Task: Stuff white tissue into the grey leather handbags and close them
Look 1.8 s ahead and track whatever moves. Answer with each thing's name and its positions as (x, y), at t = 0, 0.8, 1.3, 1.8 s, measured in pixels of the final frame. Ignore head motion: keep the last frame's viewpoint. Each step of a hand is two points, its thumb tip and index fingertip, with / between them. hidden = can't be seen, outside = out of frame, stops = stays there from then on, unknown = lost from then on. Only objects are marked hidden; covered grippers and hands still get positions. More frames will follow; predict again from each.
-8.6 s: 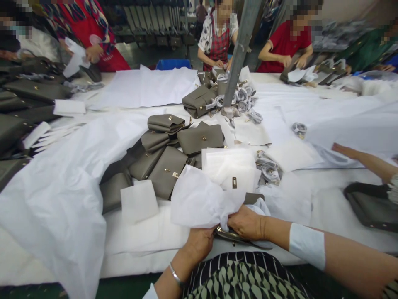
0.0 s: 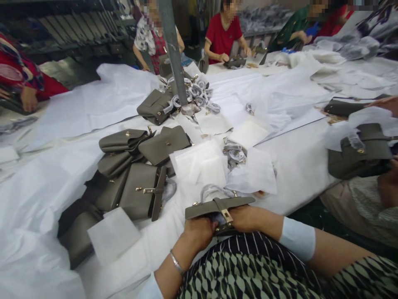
grey leather handbag: (221, 216) (221, 215) (215, 209) (209, 204)
crumpled white tissue: (218, 220) (216, 207) (212, 192) hidden
left hand: (215, 222)/(211, 221) (220, 228)/(216, 217) (212, 208)/(205, 205) (204, 193)/(199, 194)
right hand: (234, 223)/(229, 226) (230, 217)/(224, 213) (220, 195)/(221, 194) (208, 180)/(212, 182)

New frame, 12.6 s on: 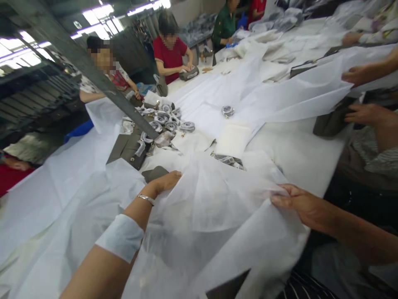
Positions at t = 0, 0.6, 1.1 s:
large white tissue sheet: (208, 220) (171, 209) (126, 260)
left hand: (190, 185)/(186, 187) (214, 201)/(212, 195) unknown
right hand: (272, 201)/(260, 199) (199, 160)/(199, 160) (170, 258)/(165, 224)

